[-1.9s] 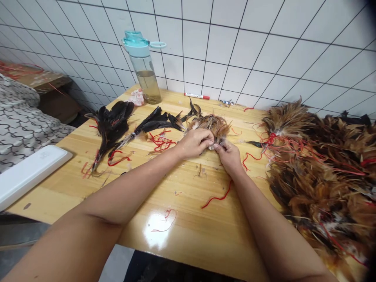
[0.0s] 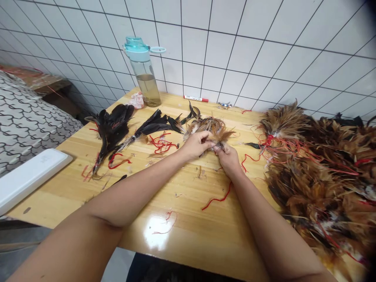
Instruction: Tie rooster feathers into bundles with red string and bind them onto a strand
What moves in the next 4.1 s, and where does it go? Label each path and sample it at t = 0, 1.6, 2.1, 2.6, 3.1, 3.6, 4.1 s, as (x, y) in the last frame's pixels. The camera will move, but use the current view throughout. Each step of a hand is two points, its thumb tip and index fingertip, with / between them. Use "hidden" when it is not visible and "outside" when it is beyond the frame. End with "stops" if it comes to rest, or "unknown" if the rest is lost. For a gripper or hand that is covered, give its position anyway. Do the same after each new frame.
small brown feather bundle: (221, 138) (214, 134) (221, 133) (228, 132) (222, 133) (219, 135) (232, 133)

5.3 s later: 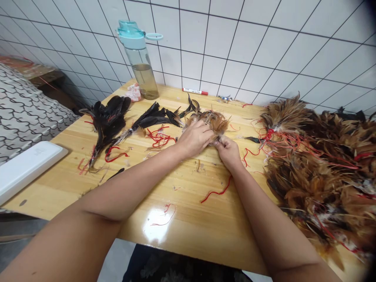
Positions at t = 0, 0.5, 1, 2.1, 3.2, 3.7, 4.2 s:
small brown feather bundle: (219, 128) (232, 126) (231, 126) (227, 126) (236, 126) (250, 126) hidden
left hand: (213, 137)/(211, 140) (209, 145)/(209, 140) (196, 127)/(202, 125) (209, 130)/(208, 131) (202, 127)/(204, 126) (202, 133)/(204, 134) (218, 148)/(218, 148)
right hand: (214, 142)/(212, 144) (224, 132)/(222, 139) (224, 133)/(222, 139) (221, 136)/(218, 140) (229, 130)/(226, 136) (243, 126)/(239, 134) unknown

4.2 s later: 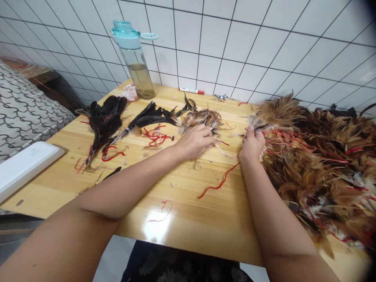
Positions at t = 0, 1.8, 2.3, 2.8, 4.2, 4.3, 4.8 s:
small brown feather bundle: hidden hidden hidden (255, 124) (247, 120) stops
long red string: (217, 186) (223, 183) (229, 141) (231, 154) (214, 148) stops
left hand: (214, 145)/(214, 145) (231, 171)/(227, 166) (220, 135)/(221, 135) (219, 143)/(223, 145) (155, 126)/(158, 126) (155, 124)/(156, 124) (167, 115)/(167, 115)

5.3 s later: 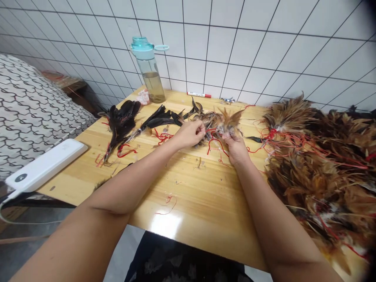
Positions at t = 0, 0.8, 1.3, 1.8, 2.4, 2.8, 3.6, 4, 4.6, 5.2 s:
small brown feather bundle: (229, 125) (221, 138) (210, 146) (215, 126) (216, 130) (212, 144) (209, 143) (217, 140) (219, 128) (216, 144)
short red string: (210, 134) (218, 142) (216, 135) (216, 139) (219, 140) hidden hidden hidden (222, 139) (221, 130)
left hand: (203, 134)/(203, 135) (213, 145)/(214, 148) (213, 137)/(211, 140) (209, 137)/(208, 138) (215, 142)/(214, 146) (216, 139)/(212, 142) (210, 139)/(208, 142) (215, 138)/(212, 141) (219, 141)/(217, 144) (215, 141)/(223, 140)
right hand: (222, 132)/(223, 132) (228, 141)/(220, 140) (216, 146)/(212, 146) (215, 135)/(214, 141) (219, 137)/(215, 139) (218, 142)/(215, 143) (218, 144)/(214, 142) (224, 141)/(220, 142) (223, 136)/(219, 142) (219, 143)/(215, 140)

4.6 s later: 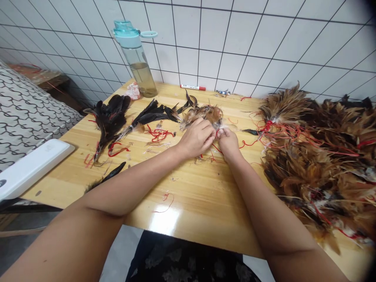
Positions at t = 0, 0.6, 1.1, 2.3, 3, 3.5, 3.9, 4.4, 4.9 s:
small brown feather bundle: (214, 121) (212, 138) (213, 120) (218, 118) (240, 112) (233, 116) stops
short red string: (218, 132) (217, 123) (221, 128) (215, 130) (211, 121) (216, 132) stops
left hand: (215, 135)/(213, 138) (211, 135)/(219, 133) (187, 112)/(188, 111) (209, 130)/(209, 132) (204, 124)/(204, 126) (213, 128)/(212, 126) (214, 124)/(217, 120) (144, 121)/(148, 121) (145, 129)/(149, 130)
right hand: (219, 130)/(215, 136) (215, 137)/(211, 134) (218, 129)/(217, 136) (216, 129)/(215, 133) (231, 123)/(234, 127) (230, 122)/(230, 131) (231, 121)/(231, 130) (229, 123)/(230, 131) (228, 124)/(230, 132)

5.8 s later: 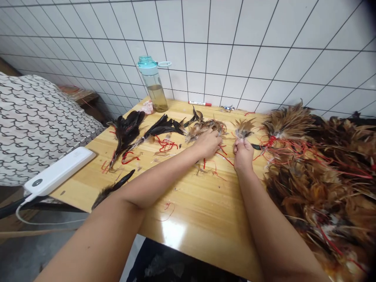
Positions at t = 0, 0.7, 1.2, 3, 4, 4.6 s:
small brown feather bundle: (243, 130) (238, 130) (238, 129) hidden (204, 139) (213, 134)
short red string: (222, 148) (180, 125) (162, 140) hidden hidden hidden
short red string: hidden hidden hidden (157, 124) (196, 156) (200, 145)
left hand: (219, 146)/(219, 146) (179, 130)/(176, 128) (152, 133)/(155, 132) (152, 104)/(155, 106) (195, 139)/(196, 141) (190, 140)/(188, 142)

